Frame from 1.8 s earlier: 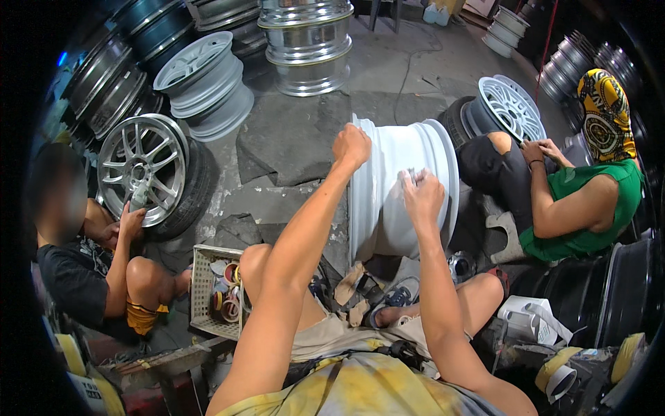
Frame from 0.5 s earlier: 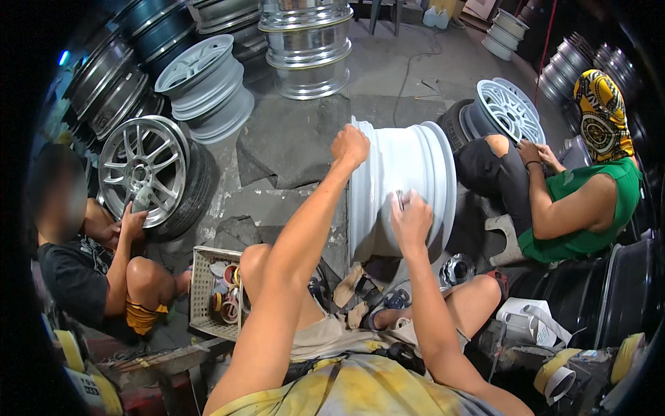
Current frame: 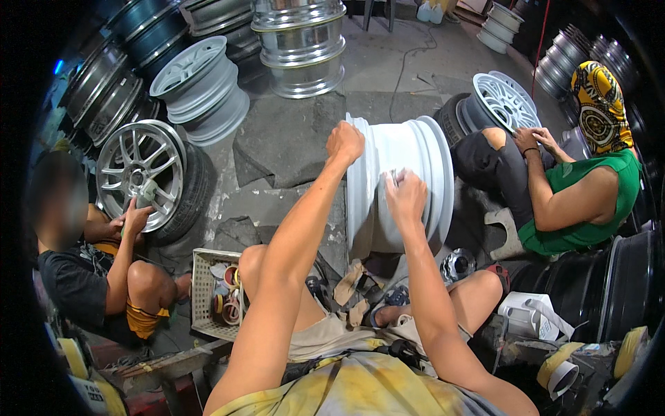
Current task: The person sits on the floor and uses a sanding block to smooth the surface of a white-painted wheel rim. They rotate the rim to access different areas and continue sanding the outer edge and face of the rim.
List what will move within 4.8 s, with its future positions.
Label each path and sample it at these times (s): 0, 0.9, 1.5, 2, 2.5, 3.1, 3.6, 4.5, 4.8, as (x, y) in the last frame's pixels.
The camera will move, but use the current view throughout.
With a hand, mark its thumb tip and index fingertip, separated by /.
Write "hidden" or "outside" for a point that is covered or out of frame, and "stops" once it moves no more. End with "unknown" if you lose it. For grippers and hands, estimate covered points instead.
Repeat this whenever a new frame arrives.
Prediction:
white-painted wheel rim: (398, 183) (399, 186) (398, 186) (392, 187) (389, 190) (392, 190) (394, 165) stops
sanding block with sandpaper: (396, 177) (399, 188) (406, 185) (396, 194) (404, 217) (430, 224) (428, 233) (412, 201) (412, 204)
left hand: (355, 128)/(349, 133) (356, 132)/(350, 137) (356, 134)/(349, 139) (356, 134)/(349, 139) (358, 139)/(352, 144) (401, 231)/(396, 204) (421, 223)/(417, 217) (400, 195)/(399, 201) (399, 196)/(398, 201)
right hand: (390, 181)/(400, 190) (391, 186)/(401, 195) (398, 188)/(407, 199) (392, 193)/(406, 201) (398, 214)/(413, 220) (422, 222)/(429, 230) (425, 229)/(428, 230) (416, 200)/(410, 198) (418, 205)/(410, 195)

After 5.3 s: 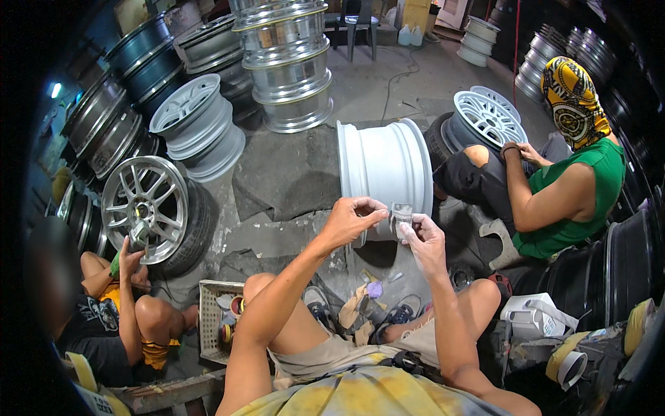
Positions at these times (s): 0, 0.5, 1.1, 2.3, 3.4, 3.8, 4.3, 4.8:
white-painted wheel rim: (384, 175) (384, 175) (389, 190) (387, 204) stops
sanding block with sandpaper: (401, 219) (398, 215) (406, 200) (392, 206) (377, 185) (382, 204) (381, 183) (388, 199)
left hand: (386, 213)/(384, 213) (382, 201)/(380, 204) (353, 182)/(339, 188) (347, 159)/(341, 166) stops
right hand: (403, 225)/(402, 218) (391, 227)/(389, 212) (400, 208)/(401, 194) (387, 208)/(389, 194) (376, 201)/(379, 187) (380, 205)/(381, 191) (379, 193)/(380, 180) (388, 205)/(385, 189)

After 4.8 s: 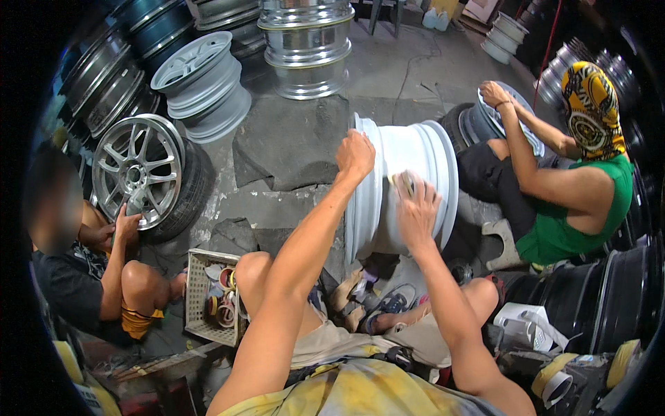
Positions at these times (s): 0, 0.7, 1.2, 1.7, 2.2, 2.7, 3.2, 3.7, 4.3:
sanding block with sandpaper: (403, 185) (408, 176) (408, 184) (397, 166) (401, 184) (398, 153) (400, 178) (438, 192) (406, 184)
right hand: (403, 192)/(402, 174) (406, 189)/(403, 172) (404, 191)/(401, 175) (394, 179)/(397, 168) (395, 190)/(395, 177) (398, 172)/(397, 157) (400, 185)/(399, 171) (448, 181)/(435, 178) (411, 193)/(405, 177)

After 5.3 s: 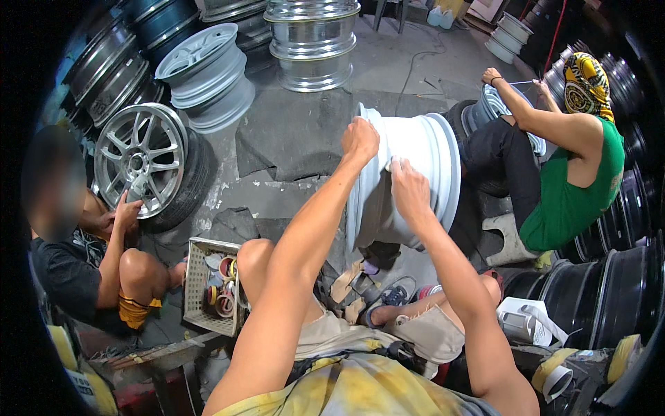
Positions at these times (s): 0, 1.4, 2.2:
sanding block with sandpaper: (396, 164) (410, 177) (411, 169)

